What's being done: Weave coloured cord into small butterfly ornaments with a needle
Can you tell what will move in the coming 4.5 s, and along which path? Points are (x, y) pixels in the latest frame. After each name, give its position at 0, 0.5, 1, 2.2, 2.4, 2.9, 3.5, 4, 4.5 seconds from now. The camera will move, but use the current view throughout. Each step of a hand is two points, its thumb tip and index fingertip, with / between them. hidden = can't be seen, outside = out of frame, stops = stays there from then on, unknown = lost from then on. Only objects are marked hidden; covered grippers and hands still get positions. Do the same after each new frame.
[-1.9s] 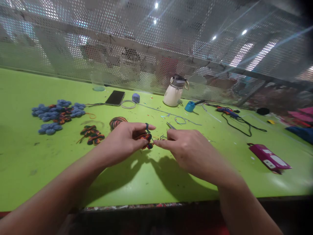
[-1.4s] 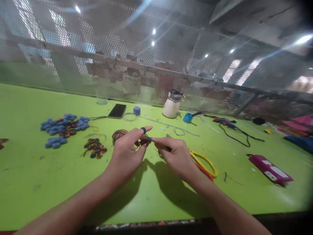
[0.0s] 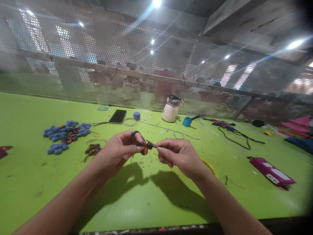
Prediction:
multicoloured cord butterfly ornament: (145, 148) (144, 151) (141, 158) (145, 148) (142, 146) (145, 143) (144, 145) (143, 143) (143, 141)
green-handled crochet needle: (157, 148) (163, 152) (160, 157) (164, 154) (162, 152) (160, 157) (159, 157) (156, 156) (156, 156)
left hand: (146, 149)/(142, 143) (149, 148)/(135, 121) (140, 147)/(146, 131) (153, 157)/(155, 138) (153, 156)/(153, 135) (150, 146)/(150, 131) (151, 147)/(151, 130) (152, 144)/(147, 128) (148, 144)/(149, 127)
right hand: (158, 150)/(153, 150) (159, 153)/(147, 148) (156, 158)/(144, 157) (159, 156)/(149, 153) (157, 155)/(148, 150) (154, 150)/(149, 147) stops

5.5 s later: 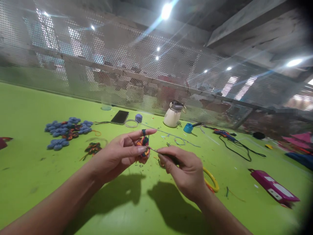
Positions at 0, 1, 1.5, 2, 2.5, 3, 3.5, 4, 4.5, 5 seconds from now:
multicoloured cord butterfly ornament: (143, 148) (148, 145) (143, 142) (141, 143) (142, 148) (144, 153) (145, 154) (144, 154) (147, 156) (147, 155)
green-handled crochet needle: (163, 155) (164, 154) (160, 155) (158, 158) (162, 156) (164, 159) (168, 159) (167, 159) (168, 161) (169, 162)
left hand: (148, 149)/(154, 130) (152, 152)/(155, 132) (153, 150)/(152, 130) (152, 152)/(152, 131) (151, 158)/(155, 139) (151, 164)/(160, 144) (151, 164)/(160, 142) (150, 165)/(160, 141) (150, 167)/(162, 146) (148, 167)/(161, 148)
right hand: (161, 157)/(157, 154) (161, 157)/(158, 155) (158, 158)/(155, 156) (156, 157)/(154, 157) (158, 158)/(155, 157) (161, 162)/(158, 162) (167, 160)/(162, 162) (166, 161)/(161, 163) (168, 162)/(163, 163) (166, 165)/(163, 166)

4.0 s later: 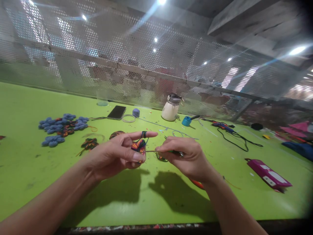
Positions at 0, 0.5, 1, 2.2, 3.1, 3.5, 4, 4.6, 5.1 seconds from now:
multicoloured cord butterfly ornament: (139, 148) (141, 149) (141, 148) (144, 143) (143, 144) (143, 144) (144, 142) (143, 143) (142, 145)
green-handled crochet needle: (162, 151) (163, 154) (164, 154) (158, 148) (156, 154) (156, 153) (155, 155) (160, 146) (160, 148)
left hand: (144, 157)/(156, 134) (144, 160)/(158, 138) (143, 159)/(156, 141) (147, 143)/(150, 134) (149, 146)/(149, 129) (150, 144)/(147, 122) (146, 145)/(154, 133) (149, 144)/(148, 127) (147, 146)/(147, 127)
right hand: (161, 153)/(157, 155) (163, 154)/(158, 156) (162, 157)/(159, 158) (154, 149)/(148, 141) (150, 148)/(144, 142) (149, 148)/(143, 139) (149, 147)/(145, 139) (155, 147)/(150, 141) (156, 150)/(150, 146)

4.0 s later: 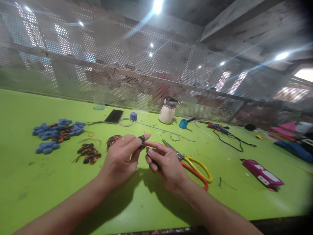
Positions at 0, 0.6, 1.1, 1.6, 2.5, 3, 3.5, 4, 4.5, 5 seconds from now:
multicoloured cord butterfly ornament: (142, 146) (141, 147) (139, 150) (139, 150) (134, 154) (134, 154) (134, 152) (135, 154) (135, 152) (138, 155)
green-handled crochet needle: (153, 159) (157, 150) (157, 152) (157, 152) (156, 153) (155, 153) (155, 153) (156, 154) stops
left hand: (143, 149)/(151, 137) (146, 148)/(145, 131) (145, 150)/(144, 131) (144, 149)/(144, 131) (138, 149)/(143, 132) (138, 150)/(144, 133) (137, 150)/(143, 133) (137, 153)/(144, 135) (138, 151)/(144, 136) (142, 155)/(148, 134)
right hand: (146, 151)/(142, 143) (153, 151)/(147, 144) (153, 153)/(148, 150) (154, 153)/(148, 150) (157, 156)/(149, 156) (158, 155)/(150, 155) (162, 158)/(151, 153) (160, 156)/(151, 155) (160, 157)/(152, 155) (163, 157)/(154, 155)

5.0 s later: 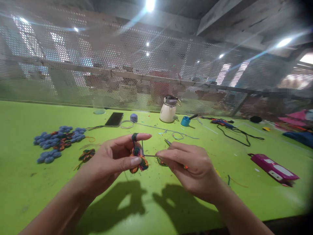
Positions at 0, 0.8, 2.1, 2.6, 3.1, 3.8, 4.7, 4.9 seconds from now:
multicoloured cord butterfly ornament: (139, 160) (140, 151) (142, 153) (136, 154) (144, 154) (133, 153) (143, 151) (136, 150)
green-handled crochet needle: (160, 157) (155, 158) (156, 154) (156, 158) (156, 159) (157, 153) (155, 149) (159, 150)
left hand: (143, 159)/(148, 137) (145, 153)/(144, 128) (147, 151)/(147, 133) (139, 151)/(139, 140) (146, 153)/(151, 141) (135, 150)/(134, 147) (145, 149)/(139, 121) (138, 146)/(137, 121)
right hand: (165, 159)/(156, 158) (152, 155)/(150, 162) (154, 155)/(151, 158) (155, 159)/(152, 163) (151, 151)/(152, 157) (156, 157)/(153, 159) (153, 148)/(153, 155) (157, 153)/(153, 155)

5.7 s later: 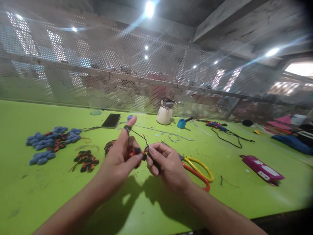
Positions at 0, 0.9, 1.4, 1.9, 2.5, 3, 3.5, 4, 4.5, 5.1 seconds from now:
green-handled crochet needle: (153, 159) (150, 155) (154, 156) (153, 148) (156, 150) (157, 156) (157, 156) (156, 154) (151, 153) (150, 152)
left hand: (145, 155)/(135, 121) (145, 158)/(140, 121) (142, 156)/(146, 127) (145, 148)/(136, 126) (142, 149)/(140, 129) (143, 151)/(142, 133) (143, 152)/(143, 133) (143, 154)/(145, 132) (143, 148)/(136, 127) (138, 145)/(131, 123)
right hand: (149, 148)/(148, 154) (148, 152)/(147, 158) (149, 148)/(143, 143) (151, 148)/(146, 143) (156, 152)/(146, 148) (161, 157)/(146, 153) (161, 158)/(144, 154) (155, 157)/(141, 152) (147, 152)/(141, 148) (155, 156)/(141, 148)

